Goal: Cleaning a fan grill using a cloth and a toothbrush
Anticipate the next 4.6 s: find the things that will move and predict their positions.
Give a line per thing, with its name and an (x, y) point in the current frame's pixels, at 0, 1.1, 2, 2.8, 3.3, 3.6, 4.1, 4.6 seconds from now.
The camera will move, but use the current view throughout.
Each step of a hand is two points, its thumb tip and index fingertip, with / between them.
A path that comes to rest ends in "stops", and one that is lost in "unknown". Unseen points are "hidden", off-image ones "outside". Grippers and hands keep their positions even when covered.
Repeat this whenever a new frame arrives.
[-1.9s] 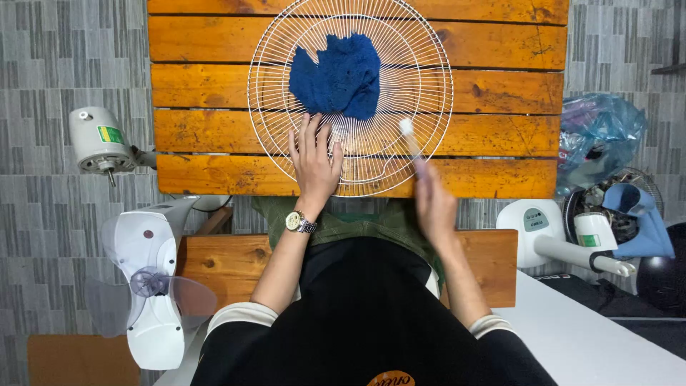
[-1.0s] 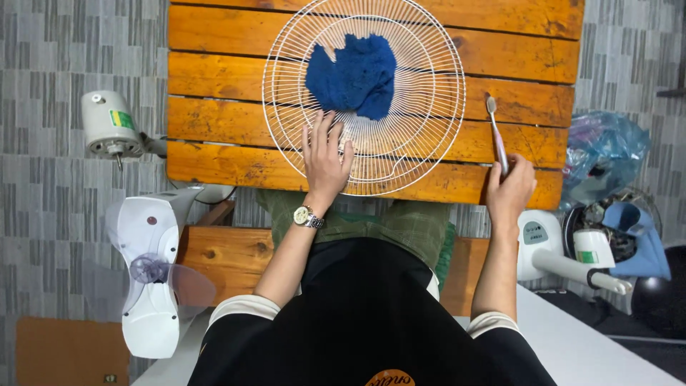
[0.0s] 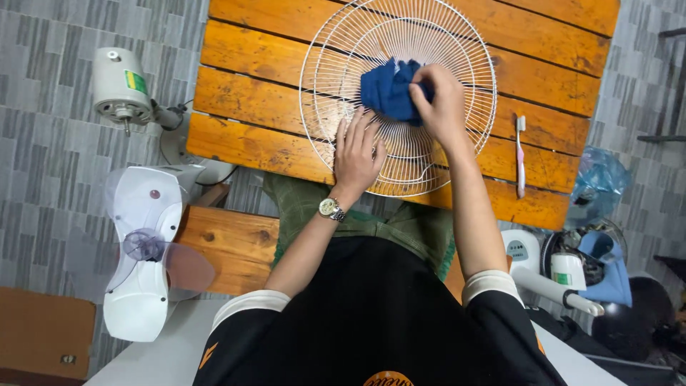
blue cloth: (392, 91) (474, 122) (483, 48) (486, 60) (452, 134) (463, 118) (451, 43) (379, 30)
left hand: (382, 140)/(378, 124) (381, 141)/(380, 125) (382, 140)/(380, 124) (381, 141)/(379, 125) (382, 141)/(380, 126) (382, 142)/(379, 126) (367, 142)/(363, 129) (363, 149)/(360, 132)
right hand: (413, 86)/(416, 83) (468, 125)/(505, 93) (493, 68)/(491, 40) (501, 83)/(498, 56) (451, 157)/(443, 139) (477, 127)/(472, 108) (433, 29)/outside (348, 26)/(354, 21)

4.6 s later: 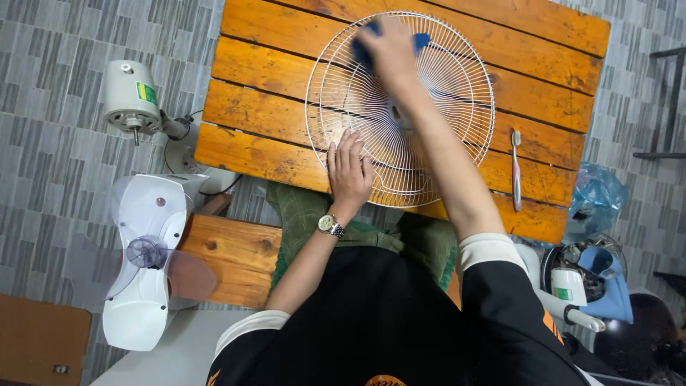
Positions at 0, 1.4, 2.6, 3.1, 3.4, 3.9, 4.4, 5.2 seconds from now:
blue cloth: (384, 45) (378, 109) (371, 82) (364, 59) (370, 125) (359, 87) (370, 151) (480, 151)
left hand: (367, 157)/(365, 142) (361, 167)/(328, 141) (360, 168)/(325, 140) (360, 168)/(325, 141) (361, 173)/(326, 142) (352, 174)/(320, 139) (344, 179)/(326, 138) (344, 179)/(334, 139)
right hand: (354, 40)/(361, 36) (370, 141)/(353, 125) (349, 82)/(346, 67) (364, 70)/(357, 45) (342, 155)/(326, 140) (324, 102)/(320, 76) (347, 183)/(338, 180) (477, 158)/(480, 144)

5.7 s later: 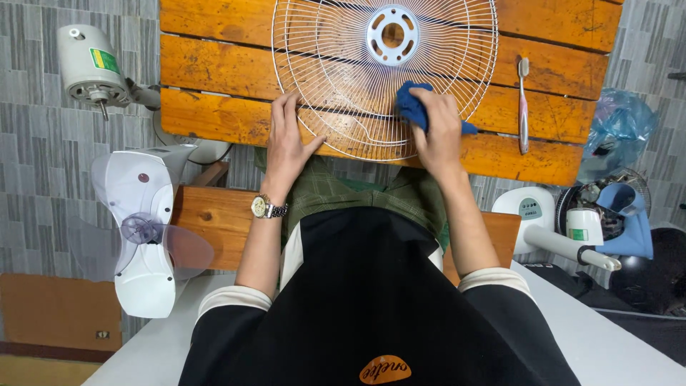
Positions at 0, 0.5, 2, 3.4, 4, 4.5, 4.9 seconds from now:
blue cloth: (419, 105) (415, 116) (419, 127) (429, 122) (427, 122) (411, 108) (408, 108)
right hand: (412, 115)/(412, 94) (418, 126)/(408, 110) (421, 139)/(412, 125) (420, 134)/(413, 120) (420, 136)/(413, 122) (390, 115)/(382, 99) (405, 120)/(399, 102)

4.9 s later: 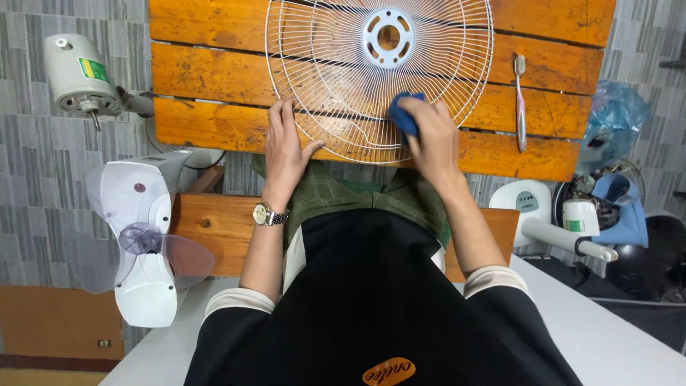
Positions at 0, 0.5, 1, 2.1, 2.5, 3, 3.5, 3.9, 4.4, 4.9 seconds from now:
blue cloth: (407, 112) (408, 112) (403, 114) (397, 110) (394, 136) (395, 137) (392, 123) (386, 101) (393, 145) (389, 146)
right hand: (405, 123)/(398, 106) (406, 123)/(399, 107) (401, 124)/(394, 108) (395, 119)/(389, 103) (388, 151)/(379, 133) (384, 151)/(377, 133) (382, 130)/(375, 120) (384, 107)/(378, 85) (385, 169)/(385, 129) (393, 168)/(391, 137)

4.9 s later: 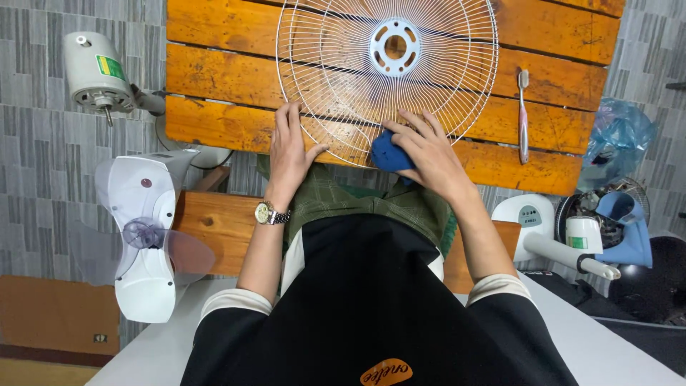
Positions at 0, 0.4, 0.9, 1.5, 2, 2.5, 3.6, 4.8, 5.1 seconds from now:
blue cloth: (391, 152) (481, 148) (407, 124) (401, 111) (399, 96) (400, 112) (399, 154) (443, 110) (454, 110)
left hand: (328, 149)/(301, 101) (326, 150)/(300, 104) (327, 149)/(300, 102) (327, 150)/(301, 101) (327, 150)/(300, 102) (327, 150)/(302, 103) (329, 149)/(303, 103) (415, 147)/(405, 150) (409, 146)/(399, 148)
right hand: (395, 174)/(393, 143) (463, 146)/(506, 131) (401, 146)/(409, 119) (388, 127)/(384, 107) (389, 108)/(382, 91) (395, 122)/(386, 108) (396, 159)/(388, 150) (441, 103)/(435, 94) (453, 105)/(448, 96)

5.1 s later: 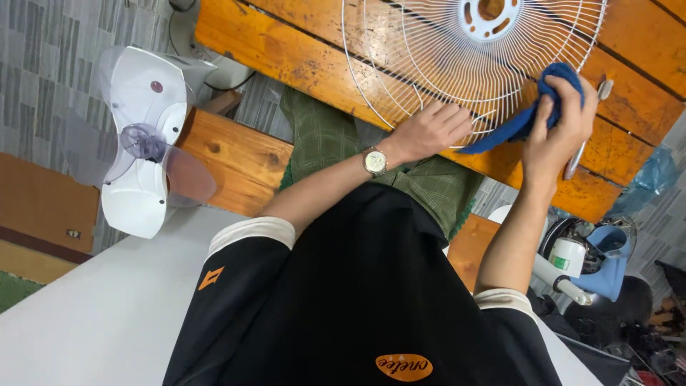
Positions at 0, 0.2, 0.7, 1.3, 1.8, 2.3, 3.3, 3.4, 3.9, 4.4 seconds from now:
blue cloth: (549, 99) (587, 100) (471, 81) (463, 66) (455, 66) (454, 97) (486, 72) (483, 92) (483, 56) (487, 71)
white wire fan grill: (490, 9) outside outside stops
left hand: (473, 125)/(459, 124) (456, 123)/(444, 112) (426, 69)/(414, 79) (429, 49)/(421, 56) (430, 49)/(422, 55) (427, 49)/(420, 57) (426, 43)/(420, 52) (428, 40)/(420, 50) (426, 40)/(420, 45) (428, 45)/(422, 48)
right hand: (552, 93)/(547, 80) (591, 97)/(586, 82) (438, 69)/(436, 49) (448, 55)/(442, 42) (447, 60)/(442, 49) (452, 96)/(442, 87) (477, 69)/(469, 56) (478, 97)/(474, 84) (486, 40)/(480, 33) (486, 61)/(481, 51)

